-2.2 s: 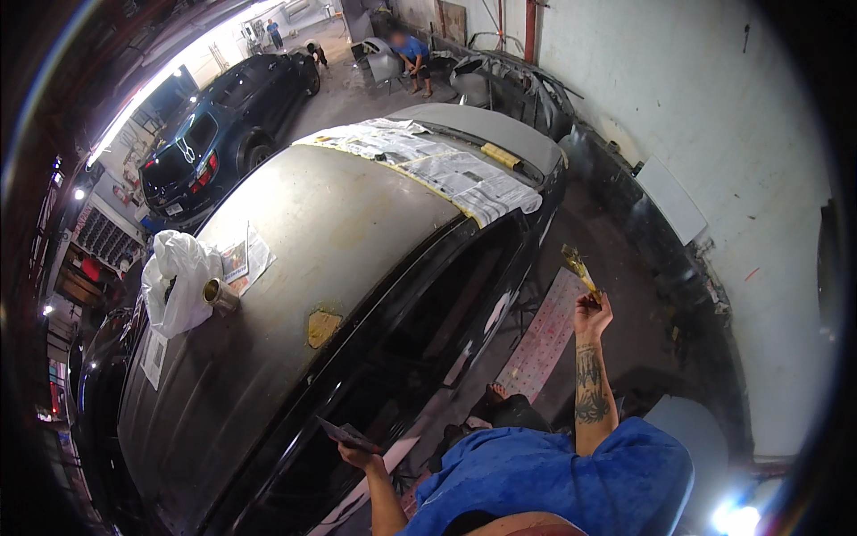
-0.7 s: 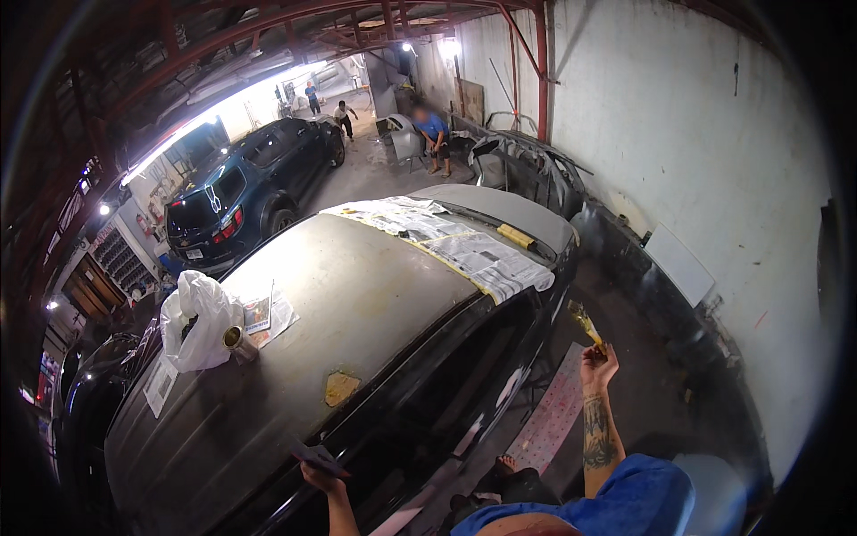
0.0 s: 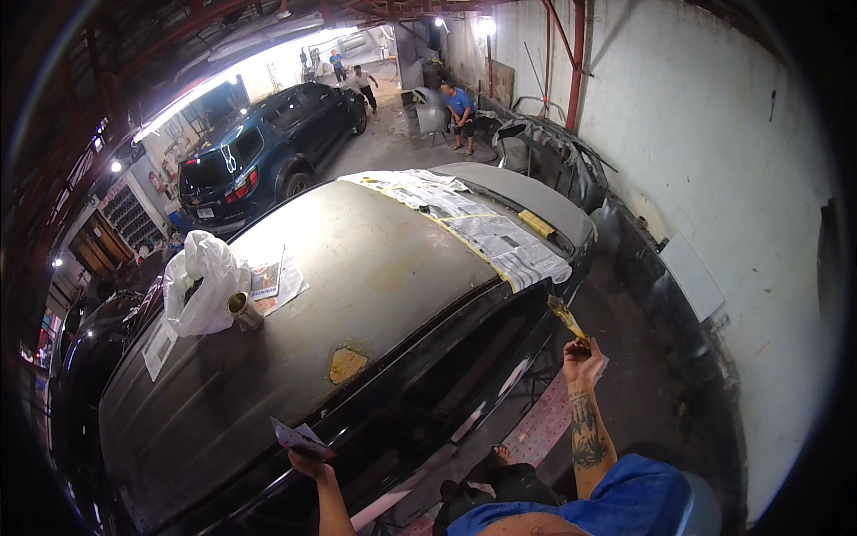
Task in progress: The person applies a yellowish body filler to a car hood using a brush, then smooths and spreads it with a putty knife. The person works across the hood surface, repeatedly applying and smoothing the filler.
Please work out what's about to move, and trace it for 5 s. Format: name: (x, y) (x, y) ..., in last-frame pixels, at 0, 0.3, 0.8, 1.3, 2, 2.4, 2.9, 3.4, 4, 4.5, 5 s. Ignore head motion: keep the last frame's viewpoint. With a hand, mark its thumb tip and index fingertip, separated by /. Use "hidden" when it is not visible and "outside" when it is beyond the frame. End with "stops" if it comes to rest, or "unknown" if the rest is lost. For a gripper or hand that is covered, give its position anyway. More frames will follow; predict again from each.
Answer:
yellow-handled paintbrush: (569, 320) (558, 314) (565, 311) (530, 289) (496, 296) (478, 314) (447, 302) (364, 343) (368, 339) (349, 345) (345, 325)
metal putty knife with orange grip: (297, 440) (304, 448) (329, 465) (296, 442) (301, 471) (293, 452) (282, 411) (292, 412) stops
metal putty knife with orange grip: (313, 441) (320, 449) (346, 464) (314, 440) (315, 462) (313, 443) (302, 401) (316, 404) stops
left hand: (294, 446)/(298, 443) (305, 455)/(309, 451) (335, 468)/(335, 468) (295, 449)/(302, 444) (299, 479)/(305, 472) (300, 458)/(290, 459) (277, 429)/(281, 427) (285, 425)/(288, 426) stops
right hand: (593, 337)/(587, 338) (584, 330)/(577, 330) (590, 327)/(583, 329) (556, 304)/(549, 305) (527, 308)/(519, 310) (511, 321)/(500, 323) (481, 301)/(471, 303) (384, 332)/(385, 332) (377, 328)/(378, 327) (362, 335)/(361, 335) (354, 328)/(353, 323)

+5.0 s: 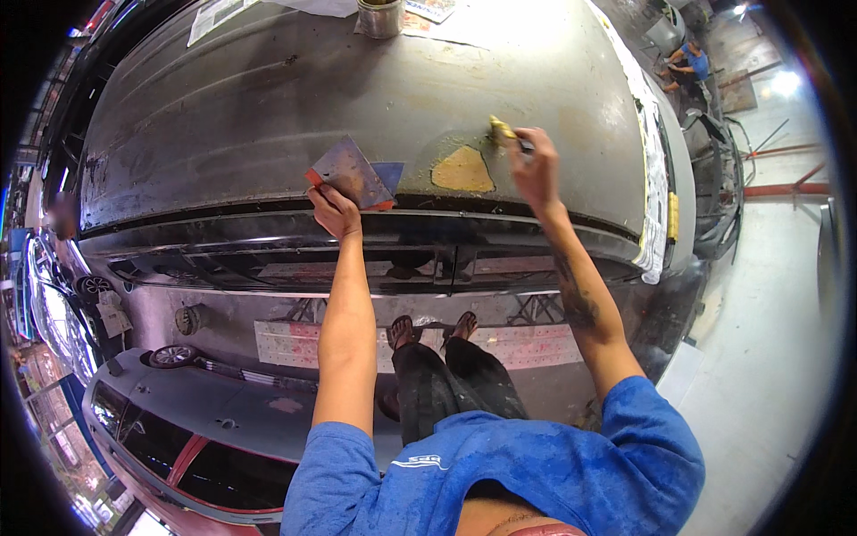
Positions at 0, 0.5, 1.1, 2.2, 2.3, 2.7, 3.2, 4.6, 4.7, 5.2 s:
yellow-handled paintbrush: (506, 131) (496, 156) (569, 201) (652, 243) (650, 239) (638, 235) (614, 223) (466, 182) (447, 184) (432, 185)
metal putty knife with orange grip: (344, 170) (344, 171) (314, 178) (287, 174) (287, 174) (293, 177) (310, 172) (291, 400) (282, 412) (299, 402)
metal putty knife with orange grip: (384, 181) (382, 181) (345, 189) (310, 194) (310, 195) (321, 186) (347, 186) (309, 404) (297, 412) (310, 396)
left hand: (323, 184)/(321, 183) (322, 186)/(319, 185) (301, 187)/(288, 184) (280, 183)/(274, 185) (280, 183)/(274, 185) (285, 187)/(276, 186) (300, 188)/(294, 187) (285, 408)/(292, 405) (275, 421)/(286, 420) (286, 411)/(298, 406)
right hand: (515, 146)/(517, 139) (505, 195)/(494, 177) (592, 225)/(589, 219) (648, 250)/(654, 248) (646, 247)/(652, 245) (636, 247)/(642, 245) (622, 247)/(625, 241) (510, 214)/(498, 209) (493, 212)/(479, 207) (475, 209)/(462, 206)

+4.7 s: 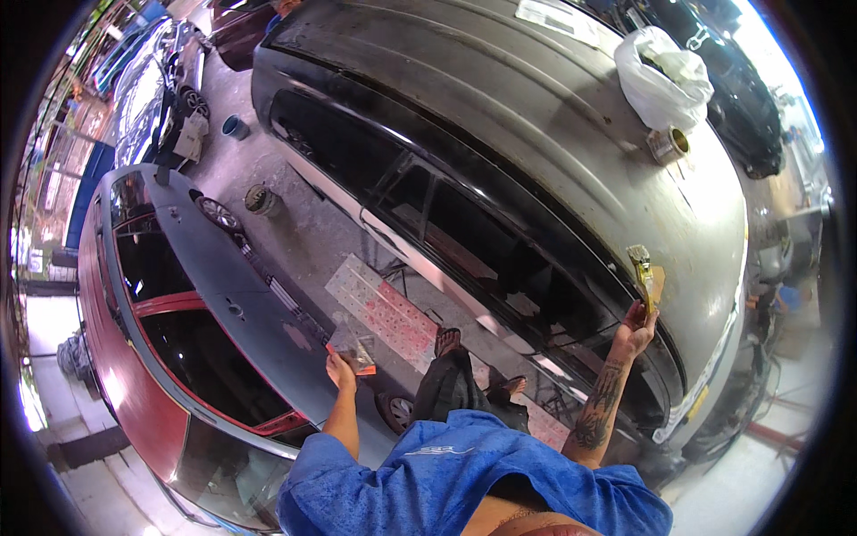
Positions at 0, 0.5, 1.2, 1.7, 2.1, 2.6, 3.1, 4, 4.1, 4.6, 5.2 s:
yellow-handled paintbrush: (644, 279) (638, 273) (638, 288) (642, 292) (640, 277) (621, 258) (603, 265) (583, 63) (525, 25) (377, 5) (347, 33)
metal putty knife with orange grip: (348, 346) (374, 349) (351, 374) (345, 400) (333, 392) (304, 330) (279, 288) (393, 88) (396, 79) (416, 75) (415, 79)
metal putty knife with orange grip: (363, 355) (390, 351) (369, 376) (360, 397) (344, 386) (318, 328) (295, 288) (421, 99) (421, 91) stops
left hand: (336, 349)/(342, 354) (357, 348)/(367, 351) (335, 377)/(350, 383) (332, 409)/(347, 410) (323, 405)/(335, 404) (294, 340)/(306, 341) (269, 298)/(281, 300) (378, 90)/(378, 95) (382, 82)/(381, 85) (399, 80)/(398, 82) (405, 83)/(403, 85)
right hand: (656, 312)/(651, 305) (649, 304)/(644, 297) (645, 316)/(640, 310) (649, 319)/(642, 315) (649, 303)/(641, 298) (633, 287)/(623, 280) (610, 295)/(601, 289) (602, 92)/(592, 85) (552, 46)/(544, 42) outside (353, 16)/(353, 20)

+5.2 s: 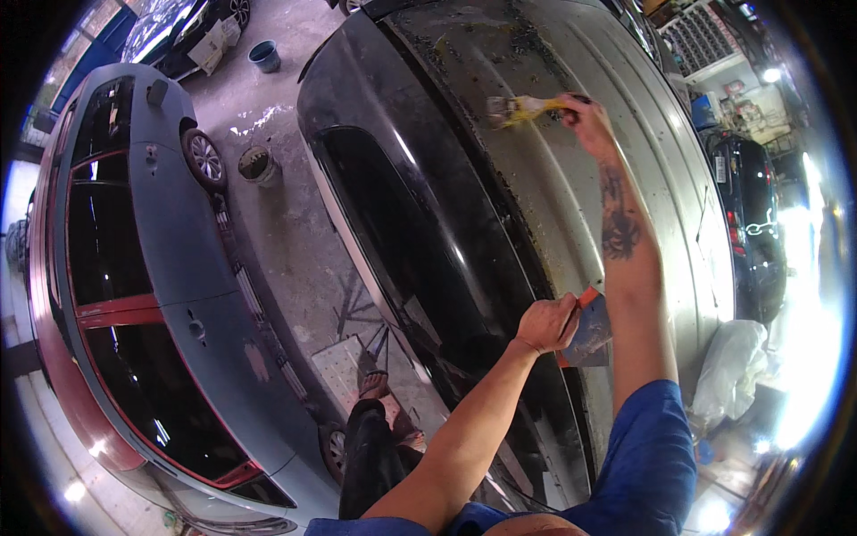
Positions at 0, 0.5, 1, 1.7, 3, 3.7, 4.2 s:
yellow-handled paintbrush: (532, 107) (501, 96) (539, 74) (503, 110) (499, 75) (489, 69) (452, 34)
right hand: (562, 93)/(555, 94) (531, 68)/(524, 72) (575, 65)/(564, 59) (532, 87)/(531, 90) (521, 50)/(522, 53) (503, 41)/(504, 45) (471, 14)/(476, 18)

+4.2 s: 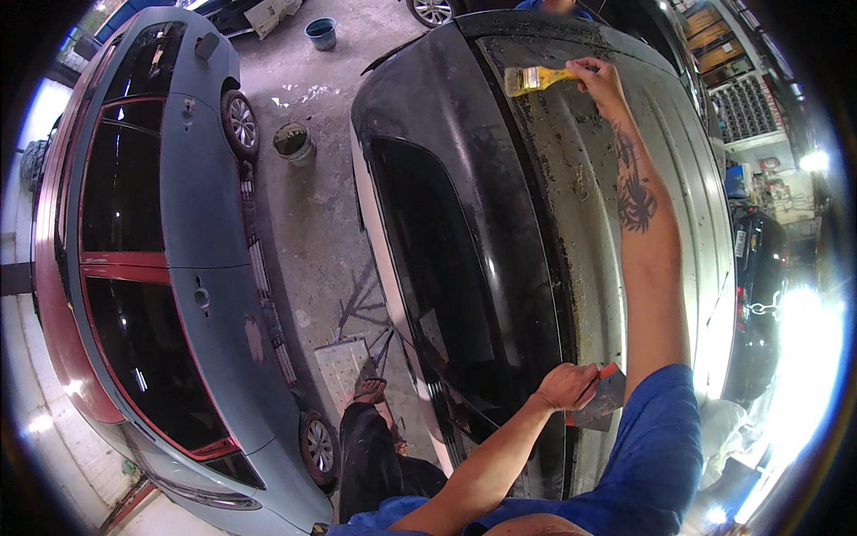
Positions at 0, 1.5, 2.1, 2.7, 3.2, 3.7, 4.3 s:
yellow-handled paintbrush: (542, 78) (619, 115) (606, 147) (627, 201) (607, 267) (631, 314) (667, 221)
left hand: (597, 382)/(592, 376) (589, 386)/(584, 379) (590, 379)/(584, 374) (587, 378)/(583, 371) (590, 376)/(585, 370) (587, 373)/(583, 367) (581, 373)/(577, 369)
right hand: (567, 63)/(569, 68) (624, 122)/(631, 121) (598, 167)/(605, 158) (610, 210)/(620, 206) (597, 290)/(602, 273) (612, 326)/(622, 318) (665, 217)/(671, 211)

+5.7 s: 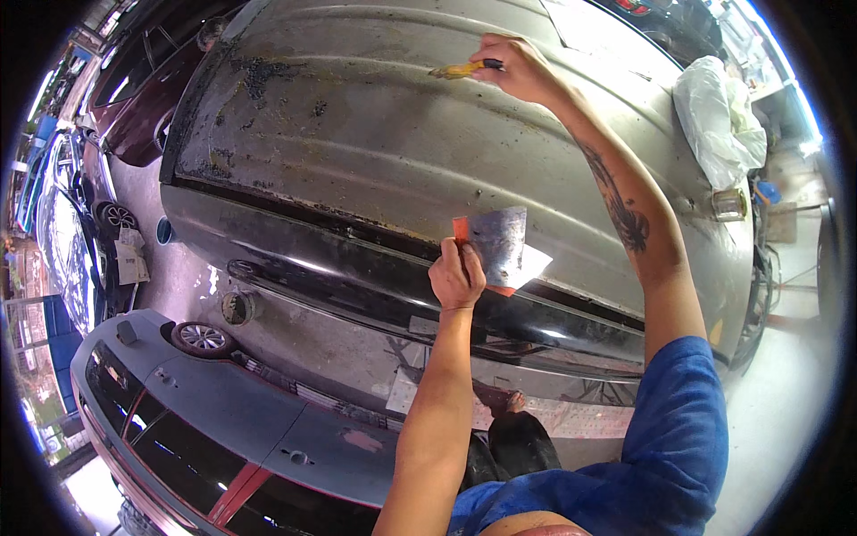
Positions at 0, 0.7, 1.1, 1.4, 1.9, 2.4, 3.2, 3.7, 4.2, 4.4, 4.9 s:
yellow-handled paintbrush: (462, 70) (655, 221) (738, 283) (750, 234) (735, 196) (739, 206) stops
metal putty knife with orange grip: (494, 241) (462, 221) (513, 247) (535, 262) (524, 265) (511, 247) (532, 380) (473, 385) (375, 300) (297, 206) (262, 183)
metal putty knife with orange grip: (528, 267) (494, 257) (538, 281) (555, 289) (538, 288) (528, 265) (575, 378) (547, 368) (563, 325) (544, 302) (414, 104)
left hand: (469, 245)/(463, 244) (444, 235)/(437, 227) (494, 266)/(491, 256) (526, 280)/(518, 269) (522, 278)/(505, 265) (510, 265)/(493, 251) (518, 404)/(523, 391) (453, 403)/(459, 390) (376, 314)/(366, 297) (299, 227)/(296, 216) (256, 198)/(251, 194)
right hand: (472, 78)/(472, 64) (676, 259)/(662, 254) (741, 315)/(734, 308) (758, 257)/(751, 255) (740, 193)/(732, 202) (629, 372)/(620, 364) (560, 415)/(548, 418) (566, 380)/(553, 368) (580, 327)/(577, 318) (563, 296)/(563, 289) (411, 88)/(417, 84)

